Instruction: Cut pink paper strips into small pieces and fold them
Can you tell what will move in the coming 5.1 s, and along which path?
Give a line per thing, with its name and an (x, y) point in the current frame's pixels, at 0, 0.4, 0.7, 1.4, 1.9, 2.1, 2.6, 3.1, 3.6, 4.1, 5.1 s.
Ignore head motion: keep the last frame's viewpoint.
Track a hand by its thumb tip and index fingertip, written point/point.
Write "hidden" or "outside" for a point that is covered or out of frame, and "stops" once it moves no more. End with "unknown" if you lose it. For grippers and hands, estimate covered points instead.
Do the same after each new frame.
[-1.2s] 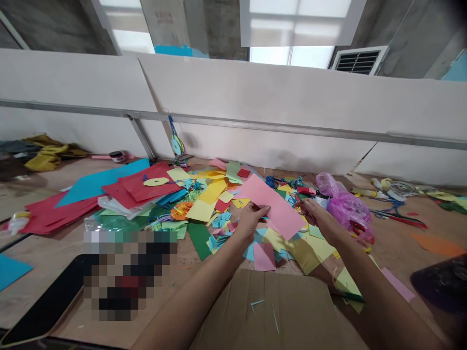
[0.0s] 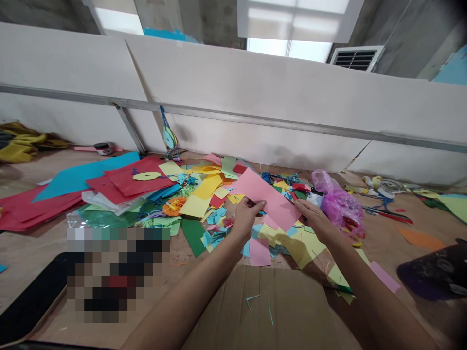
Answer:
pink paper sheet: (266, 199) (267, 200) (268, 201) (269, 202) (269, 201) (270, 202) (273, 204) (274, 206) (274, 205) (276, 207) (279, 211)
left hand: (269, 201)/(258, 201) (269, 201)/(260, 199) (269, 201)/(261, 199) (270, 202)/(262, 201) (271, 203)/(262, 200) (271, 203)/(263, 201) (272, 205)/(265, 202) (274, 205)/(266, 202) (274, 206)/(266, 204) (277, 208)/(269, 204) (281, 211)/(273, 210)
right hand: (293, 203)/(300, 212) (293, 202)/(299, 212) (292, 202)/(299, 213) (292, 203)/(295, 211) (293, 203)/(297, 212) (293, 203)/(297, 212) (293, 203)/(295, 212) (292, 203)/(292, 211) stops

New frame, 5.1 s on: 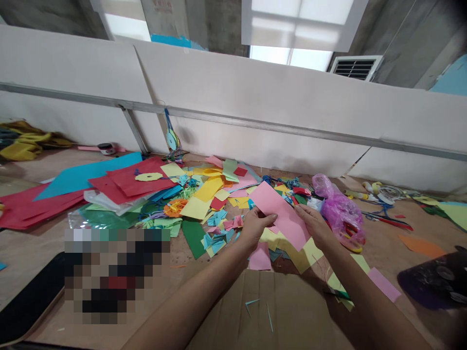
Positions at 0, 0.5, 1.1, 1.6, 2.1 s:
pink paper sheet: (280, 215) (281, 216) (285, 218) stops
right hand: (294, 206)/(291, 214) (294, 207)/(289, 211) (300, 221)/(292, 209) stops

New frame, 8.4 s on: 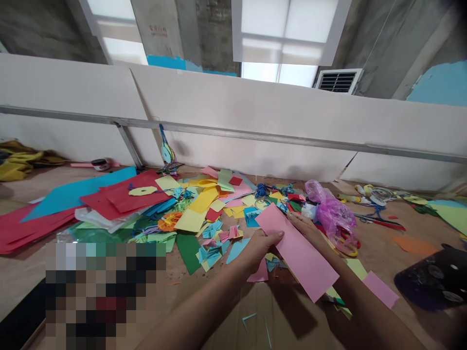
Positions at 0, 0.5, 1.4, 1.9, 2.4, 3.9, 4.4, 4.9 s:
pink paper sheet: (296, 250) (299, 255) (270, 221) (261, 213) (256, 217) stops
small scissors: (285, 209) hidden hidden (287, 239) stops
left hand: (287, 232)/(285, 236) (291, 235)/(288, 237) (266, 213)/(264, 221) (264, 211)/(263, 216) (266, 213)/(265, 216) (283, 227)/(280, 221) (280, 226)/(276, 223) (281, 226)/(275, 223)

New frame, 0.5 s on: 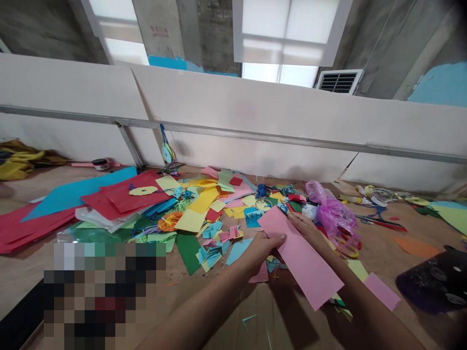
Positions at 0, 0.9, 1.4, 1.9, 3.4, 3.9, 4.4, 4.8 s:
pink paper sheet: (299, 256) (270, 221) (262, 214) (257, 217) stops
left hand: (291, 236)/(289, 238) (267, 214)/(264, 221) (264, 212)/(263, 217) (266, 213)/(265, 216) (283, 228)/(280, 222) (280, 226)/(276, 224) (281, 226)/(276, 224) (283, 229)/(280, 226)

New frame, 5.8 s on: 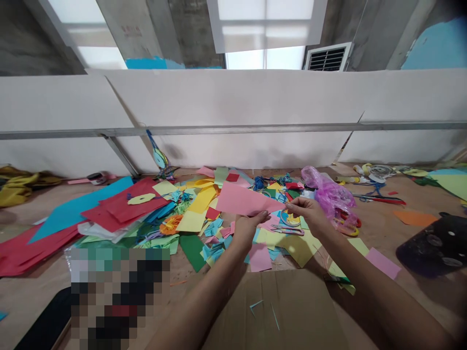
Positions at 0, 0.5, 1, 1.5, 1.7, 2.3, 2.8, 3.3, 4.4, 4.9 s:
pink paper sheet: (248, 200) (252, 199) (266, 186) (277, 200) (278, 204) (279, 206) (283, 202) (279, 215) (284, 209) (287, 216)
left hand: (269, 209)/(265, 211) (274, 215)/(268, 215) (270, 206)/(267, 210) (270, 208)/(267, 214) (270, 208)/(266, 217) (267, 210)/(262, 221) (266, 209)/(263, 221) (267, 206)/(264, 220) stops
right hand: (286, 204)/(291, 208) (268, 213)/(274, 212) (274, 205)/(280, 207) (271, 212)/(271, 205) (271, 212)/(268, 207) (271, 216)/(268, 207) (270, 215)/(268, 207) (271, 214)/(271, 210) (274, 208)/(276, 207) (282, 205)/(280, 206)

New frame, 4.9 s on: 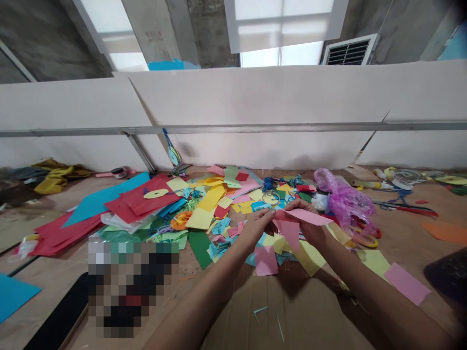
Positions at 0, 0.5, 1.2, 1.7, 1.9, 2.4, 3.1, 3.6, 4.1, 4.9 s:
pink paper sheet: (297, 221) (292, 207) (292, 202) (294, 201) (294, 200) (293, 201) (293, 202) (296, 201) (293, 203) (288, 208)
right hand: (291, 209)/(290, 210) (297, 200)/(285, 204) (284, 209)/(285, 204) (285, 208)/(286, 204) (286, 208)/(286, 204) (284, 209)/(284, 205) (286, 206)/(289, 213) (286, 207)/(287, 206) (282, 212)/(281, 209) (292, 201)/(294, 197)

